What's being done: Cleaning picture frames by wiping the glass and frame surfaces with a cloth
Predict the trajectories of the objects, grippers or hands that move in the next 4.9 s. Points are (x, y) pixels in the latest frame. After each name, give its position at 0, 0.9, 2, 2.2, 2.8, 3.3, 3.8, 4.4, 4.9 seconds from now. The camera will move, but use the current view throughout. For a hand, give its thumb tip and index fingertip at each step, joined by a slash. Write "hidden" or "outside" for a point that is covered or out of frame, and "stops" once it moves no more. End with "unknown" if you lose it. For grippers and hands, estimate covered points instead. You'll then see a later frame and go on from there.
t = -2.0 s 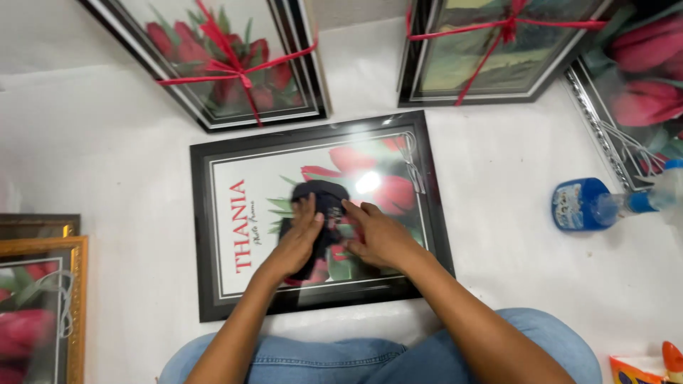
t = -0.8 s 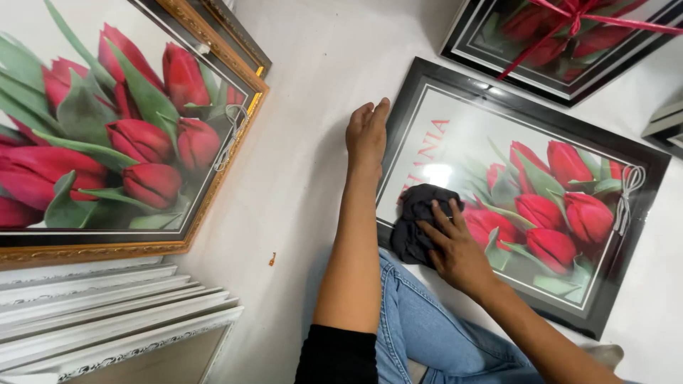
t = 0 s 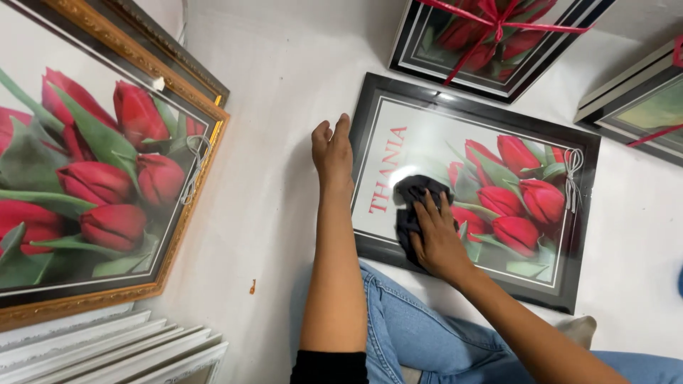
dark cloth with red and white print: (422, 217) (541, 160) (398, 148) (382, 136) (469, 188) (451, 217) (482, 254) (432, 236) (596, 270)
left hand: (346, 116)/(326, 124) (373, 143)/(339, 138) (364, 137)/(346, 140) (366, 139)/(347, 138) (365, 135)/(345, 140) (363, 137)/(339, 140) (365, 135)/(339, 140) (369, 137)/(341, 139) (364, 144)/(336, 143)
right hand: (413, 234)/(415, 204) (541, 168)/(553, 148) (390, 159)/(394, 132) (386, 150)/(379, 123) (463, 195)/(474, 169) (470, 241)/(462, 210) (475, 276)/(485, 246) (457, 261)/(446, 236) (625, 265)/(619, 239)

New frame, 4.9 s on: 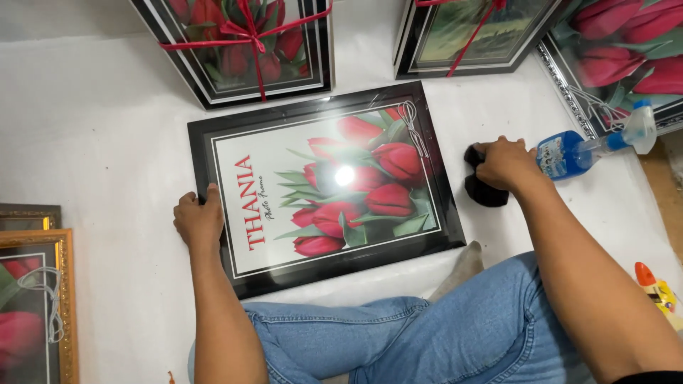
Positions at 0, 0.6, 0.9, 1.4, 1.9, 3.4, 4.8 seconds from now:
black picture frame with tulip print and brown backing: (323, 186) (328, 179) (328, 181) (315, 170) (308, 163) (299, 164) (321, 176)
dark cloth with red and white print: (488, 177) (507, 179) stops
left hand: (213, 188)/(193, 198) (212, 192)/(200, 208) (204, 191)/(204, 211) (159, 181)/(174, 204) (128, 190)/(155, 213) (125, 194)/(151, 207) (159, 231)/(159, 189)
right hand: (487, 170)/(477, 150) (433, 160)/(439, 153) (432, 151)/(443, 153) (438, 129)/(438, 129) (448, 125)/(446, 122) (457, 108)/(440, 119) (470, 148)/(451, 107)

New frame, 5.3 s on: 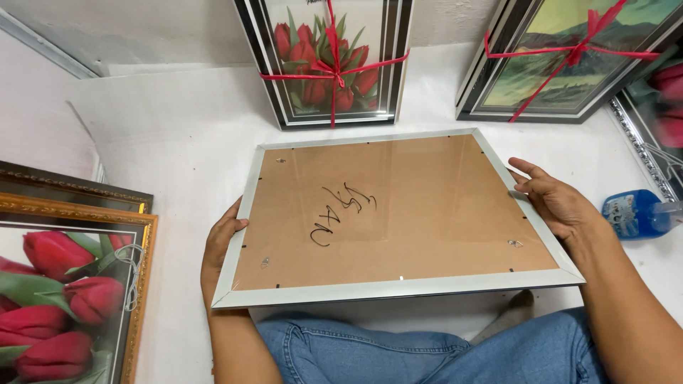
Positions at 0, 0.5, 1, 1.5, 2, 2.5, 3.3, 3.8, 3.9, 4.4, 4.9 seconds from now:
black picture frame with tulip print and brown backing: (382, 205) (381, 203) (391, 206) (379, 213) (377, 221) (369, 212) stops
dark cloth with red and white print: (566, 239) (566, 239) (566, 239) (566, 239) (566, 239) (468, 215) (316, 271) (487, 228) (467, 232) (298, 244) (445, 181)
left hand: (243, 225)/(247, 198) (251, 224)/(252, 200) (259, 227)/(258, 200) (272, 220)/(256, 212) (278, 226)/(263, 223) (275, 239)/(246, 213) (272, 267)/(263, 239) (270, 268)/(263, 238) (270, 266)/(263, 238) (268, 269)/(261, 242) (274, 273)/(259, 241)
right hand: (523, 192)/(508, 162) (513, 187)/(503, 164) (524, 180)/(513, 166) (496, 189)/(500, 171) (558, 202)/(563, 182) (486, 231)/(476, 192) (301, 303)/(283, 281) (468, 216)/(491, 195) (440, 222)/(458, 202) (270, 269)/(261, 240) (428, 194)/(425, 170)

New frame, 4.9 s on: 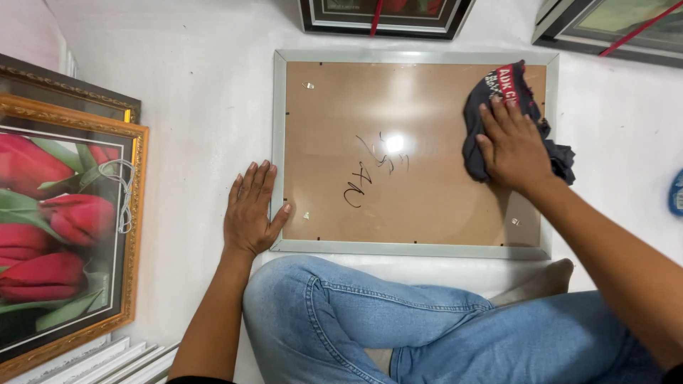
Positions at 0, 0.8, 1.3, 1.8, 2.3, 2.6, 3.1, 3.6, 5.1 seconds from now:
dark cloth with red and white print: (512, 126) (525, 127) (525, 127) (529, 128) (320, 76) (354, 89) (529, 120) (505, 222) (465, 202)
left hand: (289, 205)/(274, 167) (291, 202)/(275, 162) (291, 202)/(275, 163) (292, 202)/(272, 161) (296, 203)/(278, 162) (292, 205)/(276, 166) (288, 206)/(272, 166) (285, 200)/(267, 160) (284, 198)/(263, 158)
right hand: (480, 138)/(483, 108) (447, 158)/(445, 128) (388, 132)/(392, 95) (508, 125)/(534, 107) (297, 102)/(295, 67) (339, 124)/(330, 97) (495, 145)/(506, 113) (514, 253)/(498, 204) (451, 223)/(442, 186)

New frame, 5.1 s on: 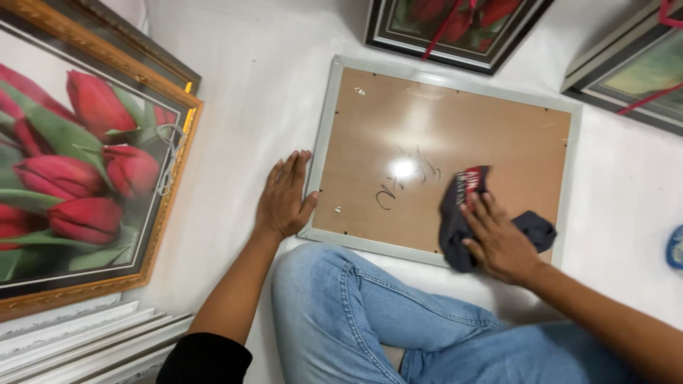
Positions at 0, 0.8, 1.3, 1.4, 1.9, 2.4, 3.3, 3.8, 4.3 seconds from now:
dark cloth with red and white print: (486, 221) (341, 101) (489, 132) (538, 142) (438, 126) (434, 114) (479, 231) (362, 185) (555, 181)
right hand: (464, 243)/(462, 207) (323, 104)/(330, 71) (468, 146)/(471, 115) (515, 152)/(525, 124) (412, 128)/(436, 102) (409, 126)/(417, 97) (461, 254)/(449, 222) (337, 202)/(335, 170) (535, 167)/(559, 153)

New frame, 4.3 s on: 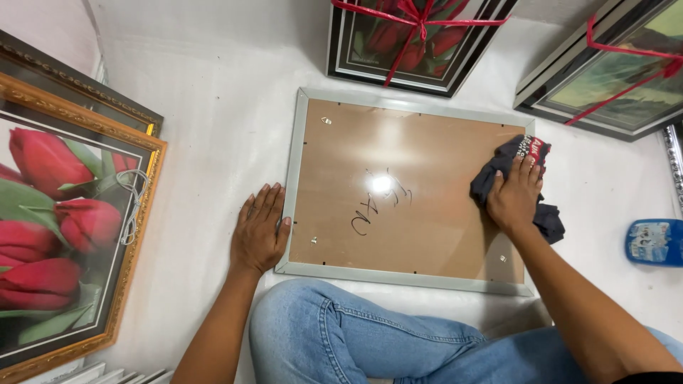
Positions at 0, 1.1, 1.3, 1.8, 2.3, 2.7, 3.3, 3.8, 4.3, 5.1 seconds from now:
dark cloth with red and white print: (516, 187) (511, 154) (508, 191) (456, 248) (330, 204) (333, 133) (508, 191) (518, 258) (448, 260) (380, 222)
left hand: (289, 218)/(284, 188) (284, 216)/(280, 186) (285, 216)/(281, 186) (281, 215)/(272, 184) (278, 212)/(276, 184) (285, 213)/(280, 186) (286, 212)/(280, 185) (335, 194)/(312, 163) (452, 264)/(438, 239) (404, 254)/(385, 221)
right hand: (498, 173)/(518, 158) (489, 154)/(504, 129) (488, 205)/(496, 173) (448, 279)/(428, 249) (308, 227)/(290, 199) (311, 148)/(308, 117) (491, 199)/(496, 176) (520, 240)/(503, 228) (533, 248)/(513, 220) (528, 214)/(513, 194)

